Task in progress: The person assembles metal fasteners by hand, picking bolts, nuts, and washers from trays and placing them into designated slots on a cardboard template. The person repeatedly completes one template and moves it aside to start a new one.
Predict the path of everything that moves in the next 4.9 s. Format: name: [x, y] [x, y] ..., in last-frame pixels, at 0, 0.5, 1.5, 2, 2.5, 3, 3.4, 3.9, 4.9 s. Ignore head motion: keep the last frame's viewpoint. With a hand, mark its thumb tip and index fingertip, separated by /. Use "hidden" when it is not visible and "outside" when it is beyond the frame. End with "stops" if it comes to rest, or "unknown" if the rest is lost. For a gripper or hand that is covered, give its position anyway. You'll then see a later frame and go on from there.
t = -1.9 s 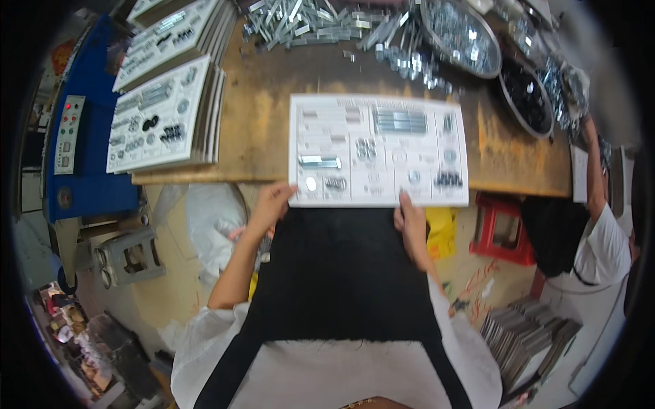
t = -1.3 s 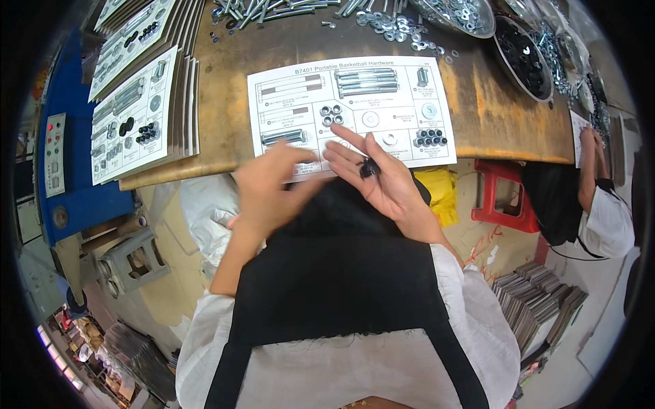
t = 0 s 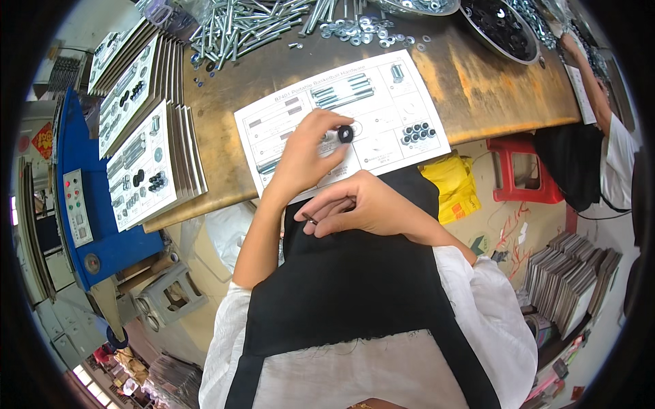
black washer stack: [345, 134] [364, 125] stops
black washer stack: hidden hidden hidden [377, 107] [356, 131] [342, 130] [345, 131] stops
left hand: [341, 148]/[349, 125] [347, 122]/[357, 114] [293, 153]/[297, 147] [356, 114]/[364, 87] [353, 148]/[356, 110] [342, 139]/[343, 122] [336, 143]/[332, 130] [327, 129]/[327, 125] [302, 5]/[292, 6]
right hand: [322, 228]/[306, 216] [344, 187]/[331, 175] [489, 24]/[493, 25] [387, 117]/[388, 99] [361, 137]/[364, 113] [506, 19]/[503, 17] [487, 82]/[486, 72] [481, 96]/[476, 90] [475, 96]/[469, 95]

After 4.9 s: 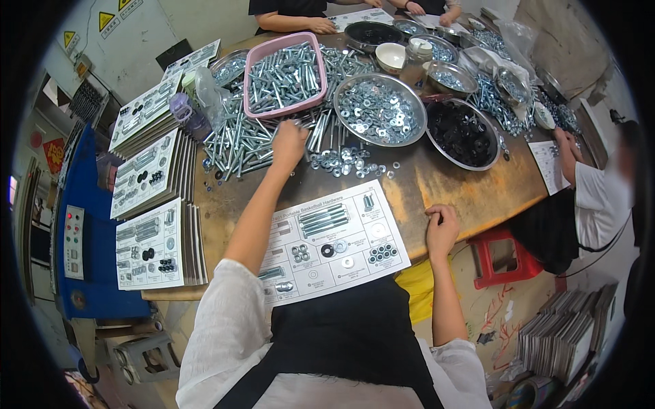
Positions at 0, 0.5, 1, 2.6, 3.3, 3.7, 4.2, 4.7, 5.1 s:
bunch of long silver bolts: hidden [255, 195] [253, 202] [272, 232] stops
long silver bolt: hidden hidden [329, 134] [372, 250] [268, 227] hidden hidden hidden hidden
left hand: [302, 130]/[294, 130] [236, 199]/[240, 196] [244, 209]/[245, 202] [256, 243]/[254, 236] [251, 232]/[255, 226] [262, 244]/[260, 229] [264, 241]/[266, 227] [251, 237]/[248, 223] [238, 257]/[237, 249]
right hand: [439, 212]/[434, 212] [334, 160]/[336, 149] [325, 142]/[337, 133] [381, 265]/[379, 254] [281, 224]/[273, 221] [294, 209]/[287, 206] [302, 216]/[298, 213] [297, 188]/[291, 184] [293, 101]/[298, 101]

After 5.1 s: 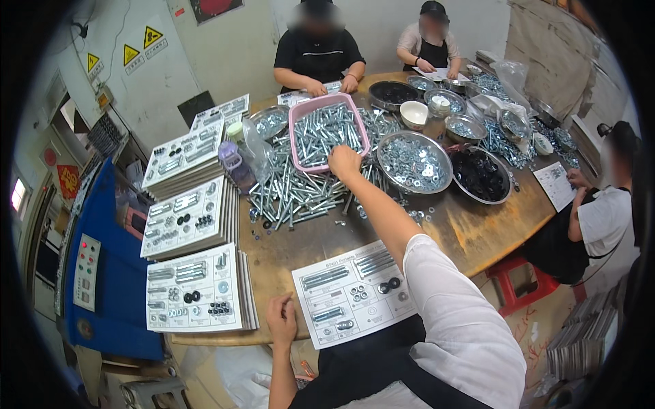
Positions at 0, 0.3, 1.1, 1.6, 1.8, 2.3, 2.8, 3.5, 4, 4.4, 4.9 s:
printed cardboard hardware template: [358, 293] [358, 293] [358, 293] [358, 293] [358, 293] [369, 290] stops
medium silver bolt: hidden [321, 167] [326, 294] stops
left hand: [290, 303]/[289, 295] [284, 301]/[289, 298] [321, 299]/[320, 294] [315, 304]/[316, 296] [307, 301]/[307, 297] [291, 303]/[293, 297] [289, 300]/[290, 294] [288, 304]/[288, 296] [287, 306]/[289, 300] [291, 311]/[295, 309] [291, 319]/[297, 318]
right hand: [331, 158]/[334, 158] [322, 170]/[325, 172] [361, 277]/[355, 274] [343, 293]/[341, 290] [352, 277]/[350, 274] [444, 248]/[439, 242] [443, 259]/[438, 250] [404, 305]/[401, 294] [406, 279]/[407, 273] [362, 186]/[357, 177] [420, 163]/[418, 159]

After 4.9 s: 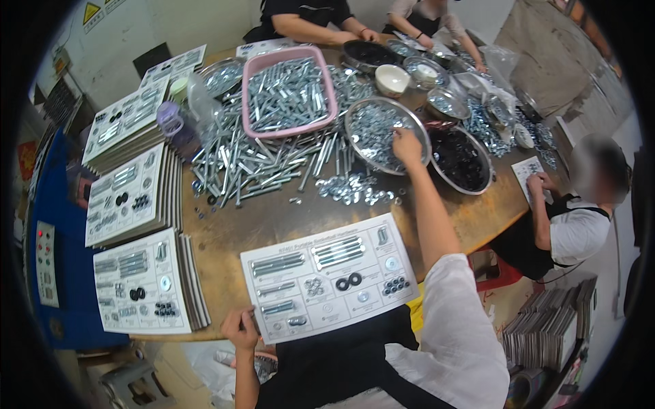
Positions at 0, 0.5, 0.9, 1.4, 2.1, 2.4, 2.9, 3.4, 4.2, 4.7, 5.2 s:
handful of small silver washers: hidden hidden hidden [372, 125] [382, 131] [402, 146] [408, 155] [375, 236] [332, 293] [337, 333] [341, 320]
left hand: [243, 312]/[250, 310] [243, 309]/[248, 307] [242, 308]/[249, 307] [241, 308]/[248, 306] [242, 306]/[248, 305] [242, 304]/[249, 303] [241, 303]/[247, 301] [239, 296]/[244, 293] [320, 299]/[310, 286] [321, 345]/[336, 331] [326, 337]/[336, 319]
right hand: [394, 135]/[391, 130] [371, 118]/[371, 113] [353, 124]/[368, 118] [383, 108]/[371, 113] [386, 120]/[380, 112] [403, 130]/[404, 130] [414, 142]/[414, 134] [376, 213]/[363, 202] [326, 270]/[302, 268] [334, 343]/[339, 346] [336, 331]/[333, 331]

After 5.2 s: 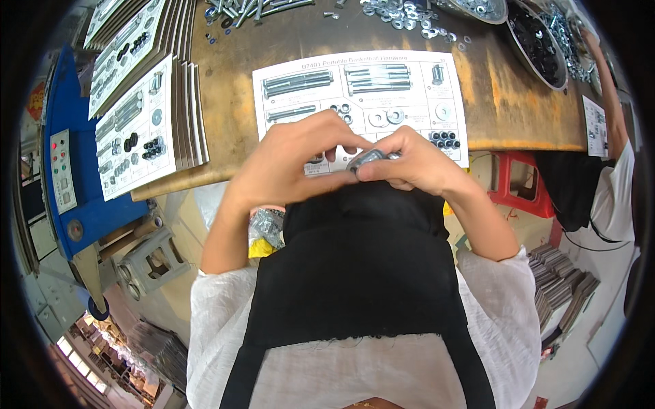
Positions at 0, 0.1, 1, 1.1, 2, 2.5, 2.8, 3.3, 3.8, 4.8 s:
handful of small silver washers: [368, 160] [382, 155] [382, 174] [383, 171] [362, 205] [387, 179] [392, 176] [386, 174] [355, 209] [379, 184]
left hand: [342, 182]/[361, 154] [348, 178]/[358, 150] [353, 180]/[361, 158] [353, 183]/[360, 155] [360, 148]/[365, 135] [360, 185]/[363, 165] [364, 182]/[364, 163] [359, 173]/[366, 157] [344, 156]/[349, 137] [358, 193]/[358, 174]
right hand: [358, 174]/[353, 175] [363, 174]/[356, 165] [357, 193]/[354, 170] [357, 189]/[355, 168] [341, 228]/[337, 210] [355, 198]/[355, 170] [361, 196]/[359, 169] [360, 191]/[356, 167] [336, 232]/[332, 221] [346, 204]/[351, 180]

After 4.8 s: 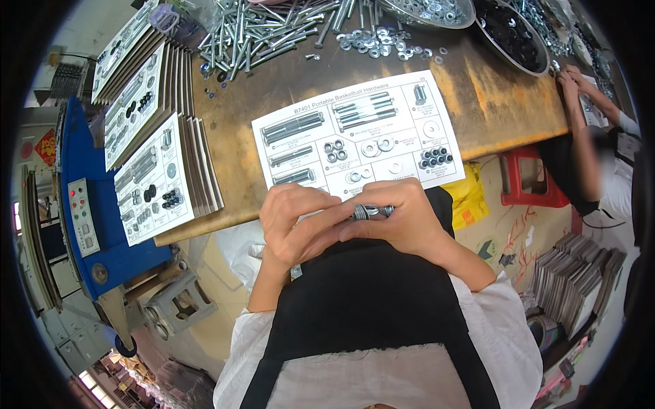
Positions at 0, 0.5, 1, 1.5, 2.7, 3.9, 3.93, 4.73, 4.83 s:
handful of small silver washers: [370, 212] [377, 210] [397, 185] hidden [389, 190] [398, 201] [398, 201] [385, 162] [388, 158]
small silver washer stack: hidden hidden hidden hidden hidden [362, 216] [362, 216] [333, 182] [334, 181]
left hand: [353, 223]/[348, 206] [358, 219]/[357, 201] [334, 192]/[332, 175] [337, 191]/[336, 178] [381, 202]/[385, 186] [359, 216]/[351, 210] [359, 215]/[353, 209] [334, 188]/[331, 176] [334, 189]/[331, 175]
right hand: [344, 234]/[346, 211] [349, 234]/[348, 211] [387, 157]/[389, 199] [397, 143]/[415, 174] [375, 156]/[349, 149] [358, 224]/[355, 207] [357, 224]/[354, 207] [385, 165]/[368, 167] [392, 156]/[374, 163]

